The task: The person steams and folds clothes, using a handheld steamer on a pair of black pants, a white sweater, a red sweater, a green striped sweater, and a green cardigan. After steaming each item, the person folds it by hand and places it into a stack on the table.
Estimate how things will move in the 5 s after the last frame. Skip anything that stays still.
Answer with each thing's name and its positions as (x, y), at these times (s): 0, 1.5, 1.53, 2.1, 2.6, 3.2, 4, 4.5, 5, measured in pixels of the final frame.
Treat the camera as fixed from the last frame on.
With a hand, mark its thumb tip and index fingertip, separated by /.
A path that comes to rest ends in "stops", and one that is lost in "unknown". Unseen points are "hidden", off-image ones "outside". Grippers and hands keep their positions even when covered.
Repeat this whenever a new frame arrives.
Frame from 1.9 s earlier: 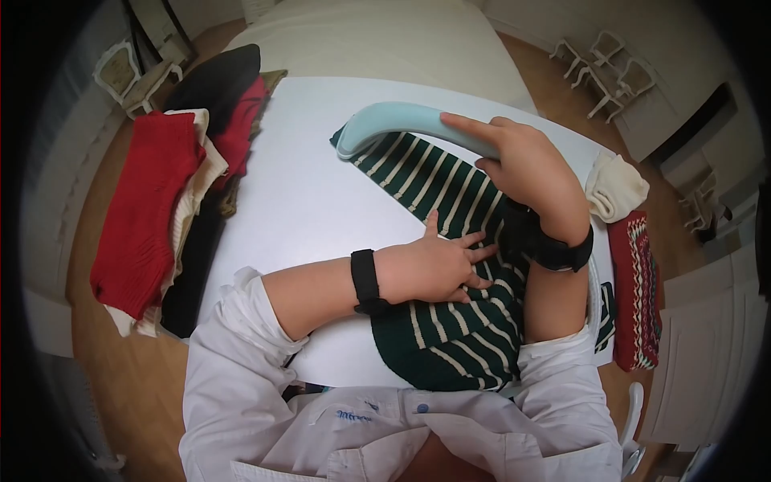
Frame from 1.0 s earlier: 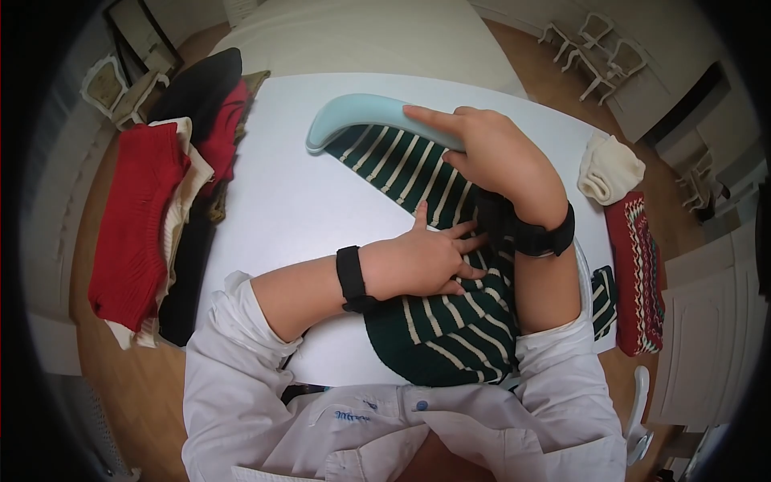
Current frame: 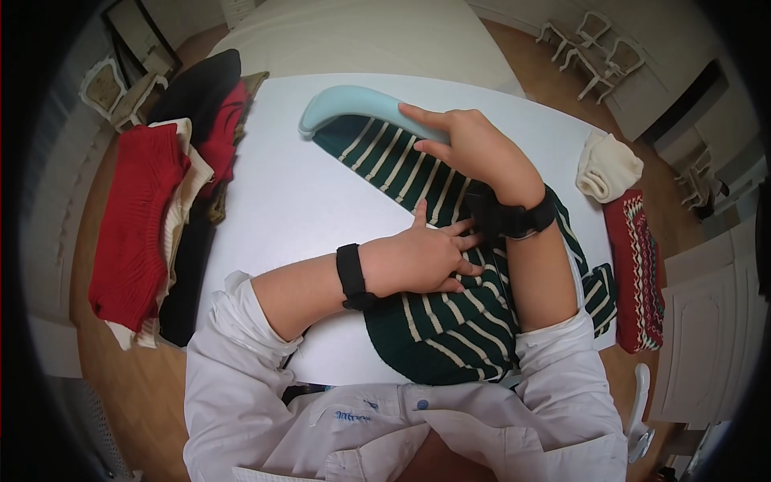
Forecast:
light blue handheld steamer: (376, 104) (391, 114) (390, 114) (458, 14) (543, 69) (545, 97) (603, 149) stops
green striped sweater: (479, 260) (479, 260) (479, 260) (482, 260) (435, 208) (433, 208) (422, 177) (465, 67) (419, 236)
left hand: (458, 292)/(476, 274) (459, 293)/(475, 272) (459, 293)/(475, 272) (454, 259)/(469, 231) (393, 184)/(374, 169) (394, 188)/(362, 182) (335, 42)/(331, 33) (231, 78)/(251, 48) (268, 212)/(253, 192)
right hand: (420, 147)/(403, 106) (446, 153)/(418, 111) (445, 153)/(417, 111) (501, 90)/(489, 45) (554, 105)/(559, 85) (555, 128)/(564, 108) (536, 109)/(539, 108) (605, 178)/(599, 160) (548, 183)/(559, 193)

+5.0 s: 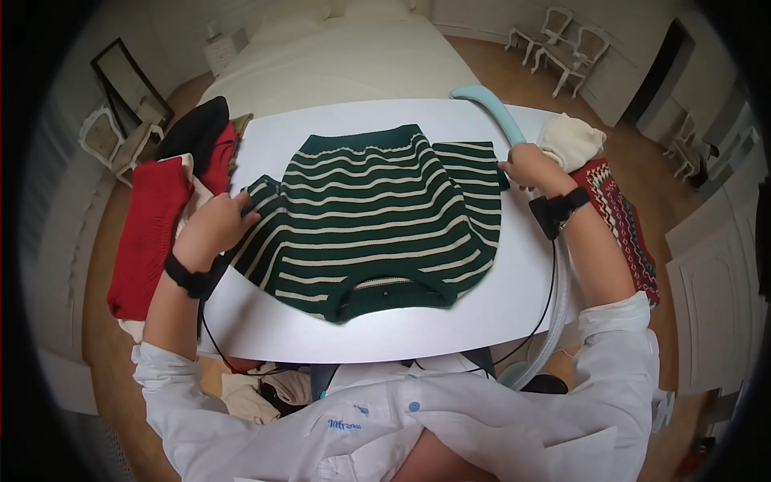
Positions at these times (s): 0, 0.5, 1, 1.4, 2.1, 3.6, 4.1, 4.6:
green striped sweater: (373, 221) (370, 217) (357, 216) (368, 215) (368, 212) (374, 212) (369, 208) (370, 223)
left hand: (256, 218)/(244, 206) (230, 185)/(231, 189) (192, 153)/(192, 154) (247, 196)/(233, 180) (251, 178)/(249, 184) (338, 305)/(359, 258) (338, 271)/(351, 249) (299, 273)/(285, 263)
right hand: (496, 164)/(510, 172) (522, 101)/(516, 108) (403, 176)/(408, 161) (420, 206)/(407, 181) (453, 118)/(447, 124) (406, 150)/(397, 156) (407, 270)/(376, 205) (498, 240)/(492, 230)

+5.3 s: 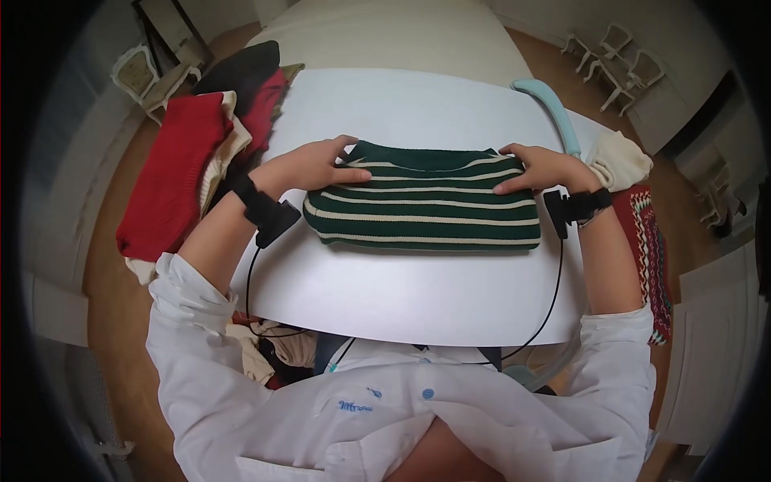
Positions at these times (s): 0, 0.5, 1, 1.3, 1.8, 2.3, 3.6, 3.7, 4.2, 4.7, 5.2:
green striped sweater: (424, 201) (360, 214) (209, 199) (143, 194) (193, 316) stops
left hand: (367, 175)/(352, 141) (282, 241)/(268, 175) unknown
right hand: (495, 187)/(505, 158) (470, 147)/(458, 124) unknown

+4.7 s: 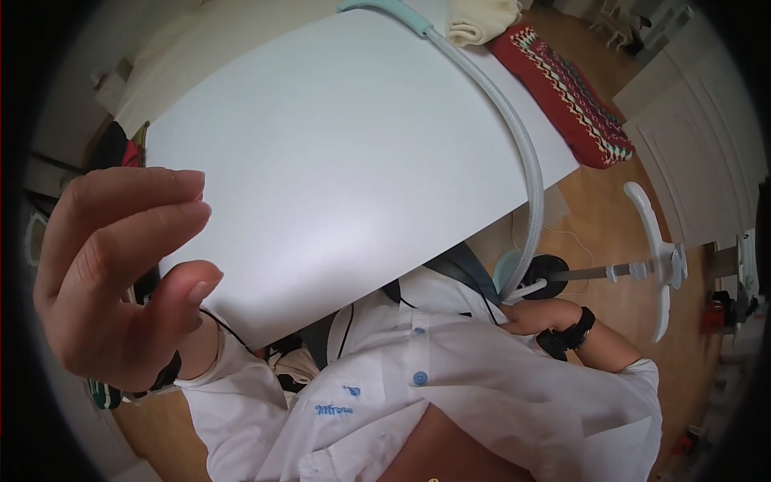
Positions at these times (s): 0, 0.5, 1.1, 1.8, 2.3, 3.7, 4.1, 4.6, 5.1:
left hand: (191, 270)/(180, 216) (178, 266)/(187, 209) (155, 258)/(179, 206) (133, 228)/(167, 174) (112, 282)/(108, 176) (356, 362)/(347, 343) (357, 364)/(354, 338) (343, 403)/(337, 410) (344, 405)/(341, 411)
right hand: (492, 333)/(492, 321) (490, 335)/(473, 308) (474, 324)/(474, 284) (501, 332)/(509, 350) (501, 332)/(522, 347) (479, 309)/(484, 287) (481, 307)/(486, 292) (513, 366)/(513, 365) (504, 366)/(498, 360)

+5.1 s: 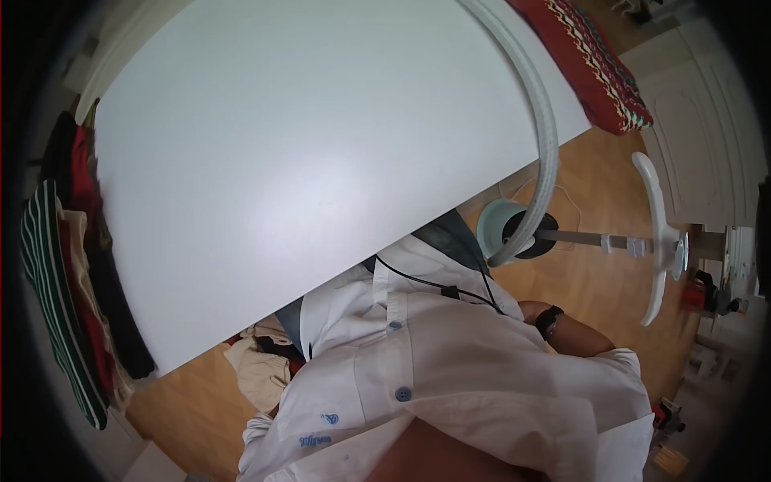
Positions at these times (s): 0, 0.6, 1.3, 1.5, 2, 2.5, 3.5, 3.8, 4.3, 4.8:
left hand: (325, 376)/(323, 381) (326, 388)/(324, 386) (321, 372)/(332, 327) (309, 368)/(315, 353) (340, 369)/(345, 369) (333, 369)/(339, 363) (331, 346)/(330, 330) (281, 317)/(272, 304) (261, 316)/(256, 304) (298, 318)/(298, 307)
right hand: (491, 337)/(484, 327) (505, 318)/(490, 307) (467, 268)/(445, 258) (479, 266)/(472, 245) (469, 270)/(458, 252) (476, 275)/(476, 258) (445, 286)/(440, 276) (457, 252)/(446, 224) (493, 278)/(493, 277) (511, 303)/(504, 306)

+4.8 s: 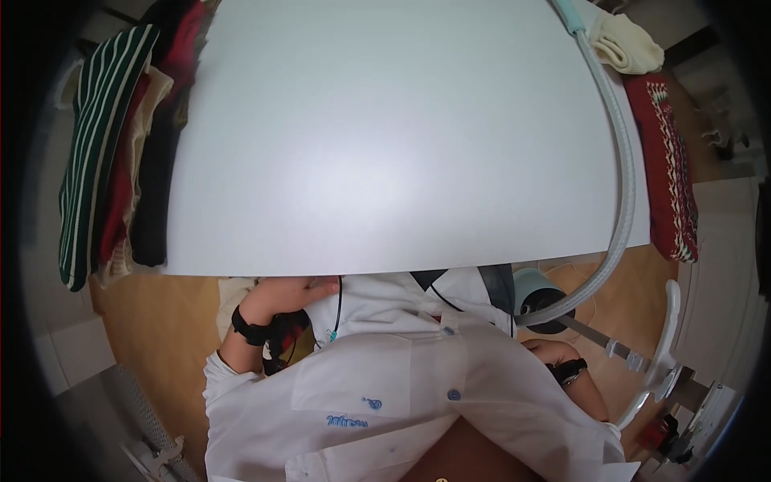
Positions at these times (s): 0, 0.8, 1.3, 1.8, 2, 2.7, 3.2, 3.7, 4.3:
left hand: (333, 288)/(336, 278) (338, 263)/(337, 249) (332, 263)/(332, 248) (334, 266)/(334, 251) (340, 268)/(340, 253) (338, 266)/(337, 251) (339, 268)/(337, 253) (356, 292)/(362, 273) (396, 301)/(409, 291)
right hand: (514, 362)/(505, 362) (487, 351)/(480, 351) (488, 325)/(482, 325) (496, 321)/(484, 320) (505, 330)/(494, 328) (498, 328)/(480, 335) (505, 324)/(497, 311) (485, 333)/(481, 304) (490, 340)/(494, 322)

